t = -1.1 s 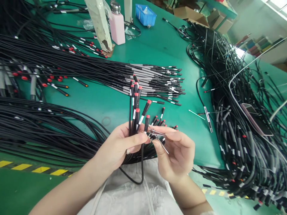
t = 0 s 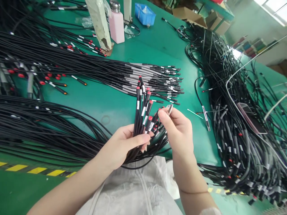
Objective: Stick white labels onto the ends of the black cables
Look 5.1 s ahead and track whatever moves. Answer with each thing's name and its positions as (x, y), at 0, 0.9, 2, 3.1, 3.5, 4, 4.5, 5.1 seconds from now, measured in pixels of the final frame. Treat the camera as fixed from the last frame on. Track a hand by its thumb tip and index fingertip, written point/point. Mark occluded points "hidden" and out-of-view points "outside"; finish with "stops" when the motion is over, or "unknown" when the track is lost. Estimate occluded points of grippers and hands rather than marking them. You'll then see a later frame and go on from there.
bunch of black cables with red tips: (140, 119) (134, 116) (133, 116) (141, 117) (141, 116) (135, 115) stops
metal nail clipper: (169, 110) (157, 129) (157, 130) (163, 114) (160, 113) (155, 130) stops
left hand: (152, 132)/(151, 136) (149, 127)/(145, 126) (149, 127)/(147, 126) (154, 134)/(150, 134) (153, 132)/(148, 129) (151, 128)/(146, 125) (151, 130)/(145, 126) (148, 127)/(146, 129)
right hand: (159, 112)/(158, 118) (156, 137)/(169, 124) (157, 137)/(168, 128) (155, 117)/(156, 127) (157, 115)/(149, 121) (152, 139)/(165, 128) (150, 138)/(161, 129) (152, 137)/(165, 128)

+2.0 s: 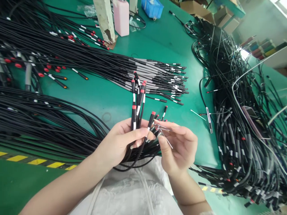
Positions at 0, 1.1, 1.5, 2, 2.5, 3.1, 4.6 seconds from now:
bunch of black cables with red tips: (137, 115) (144, 117) (144, 115) (139, 114) (137, 114) (138, 115) (134, 114)
metal nail clipper: (162, 131) (169, 115) (165, 114) (160, 132) (158, 132) (159, 132) (161, 128)
left hand: (153, 128)/(151, 127) (158, 135)/(153, 135) (157, 133)/(152, 130) (155, 129)/(150, 125) (156, 131)/(149, 127) (152, 128)/(150, 129) (151, 127)/(149, 126)
right hand: (161, 139)/(174, 130) (159, 117)/(160, 128) (162, 115)/(153, 121) (155, 140)/(171, 131) (153, 139)/(166, 131) (156, 139)/(171, 131) (152, 140)/(153, 146)

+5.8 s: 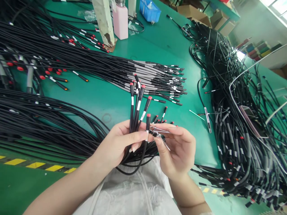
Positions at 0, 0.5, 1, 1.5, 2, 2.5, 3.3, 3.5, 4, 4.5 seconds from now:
bunch of black cables with red tips: (135, 116) (136, 117) (138, 118) (139, 118) (141, 118) (140, 118) (136, 118) (136, 119) (138, 117) (139, 117)
metal nail clipper: (159, 134) (159, 135) (161, 133) (159, 136) (173, 126) (166, 117) (159, 133) (158, 134) (162, 132) (160, 132)
left hand: (151, 132)/(147, 131) (151, 134)/(148, 131) (152, 133)/(149, 135) (154, 134)/(152, 140) (151, 130)/(153, 133) (155, 135)/(151, 134) (154, 135)/(149, 131) (154, 137)/(149, 130) (153, 132)/(152, 128) (154, 132)/(152, 129)
right hand: (157, 141)/(171, 131) (156, 144)/(169, 134) (158, 141)/(173, 132) (156, 143)/(170, 133) (169, 126)/(171, 120) (158, 118)/(154, 125) (154, 142)/(168, 132) (155, 141)/(164, 134) (158, 141)/(174, 131) (156, 139)/(167, 133)

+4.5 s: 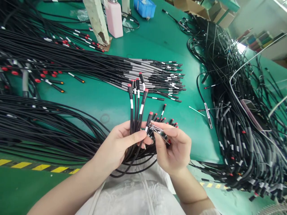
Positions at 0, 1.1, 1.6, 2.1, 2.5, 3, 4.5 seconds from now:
metal nail clipper: (157, 130) (187, 118) stops
green swab with white tip: (197, 111) (197, 110) (195, 110) (160, 129) (149, 136) (149, 134) hidden
left hand: (151, 131)/(149, 127) (152, 136)/(147, 127) (153, 135)/(147, 127) (152, 135)/(146, 126) (150, 137)/(146, 126) (151, 137)/(147, 127) (149, 125)/(152, 130)
right hand: (155, 138)/(164, 131) (199, 110)/(200, 110) (195, 107)/(196, 109) (166, 132)/(161, 129) (157, 137)/(150, 136) (158, 136)/(151, 135) (183, 112)/(186, 119)

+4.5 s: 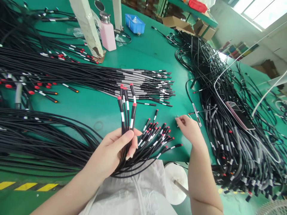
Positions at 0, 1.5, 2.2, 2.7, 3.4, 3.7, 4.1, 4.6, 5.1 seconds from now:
bunch of black cables with red tips: (127, 122) (119, 122) (122, 123) (122, 123) (132, 125) (125, 124) stops
metal nail clipper: (178, 120) (146, 134) (144, 133) (142, 139) (152, 116) (152, 123) (146, 134) (149, 135) (147, 135)
left hand: (138, 130)/(142, 134) (136, 135)/(135, 133) (137, 135)/(134, 136) (138, 136)/(132, 137) (143, 138)/(145, 141) (142, 137)/(140, 131) (139, 136)/(137, 129) (138, 139)/(138, 132) (137, 137)/(138, 133)
right hand: (174, 117)/(177, 123) (147, 144)/(157, 129) (146, 143)/(153, 133) (141, 149)/(149, 139) (142, 121)/(146, 129) (152, 124)/(152, 113) (144, 144)/(155, 131) (149, 142)/(158, 134) (145, 145)/(155, 134)

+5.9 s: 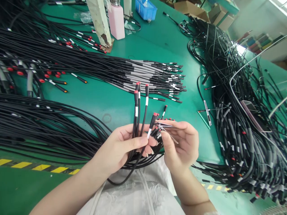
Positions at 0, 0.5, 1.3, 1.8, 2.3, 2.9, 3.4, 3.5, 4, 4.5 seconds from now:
bunch of black cables with red tips: (138, 119) (143, 123) (135, 115) (136, 114) (136, 115) (138, 117) (140, 117) (140, 117) (145, 117) (133, 115)
metal nail clipper: (163, 126) (179, 117) (165, 126) (164, 132) (161, 132) (165, 131) (161, 132) (161, 132) (179, 117) (162, 125)
left hand: (153, 137)/(151, 131) (157, 142)/(155, 139) (154, 127)/(151, 129) (154, 129)/(153, 127) (154, 131)/(152, 130) (155, 133)/(155, 132) (154, 132)/(155, 136) (154, 132)/(155, 136) (150, 126)/(155, 136) (149, 122)/(151, 123)
right hand: (162, 134)/(174, 125) (172, 119)/(163, 127) (158, 130)/(156, 140) (160, 141)/(178, 129) (159, 141)/(176, 129) (164, 138)/(178, 129) (160, 141)/(174, 131) (160, 141)/(173, 131) (168, 123)/(161, 124) (153, 134)/(155, 142)

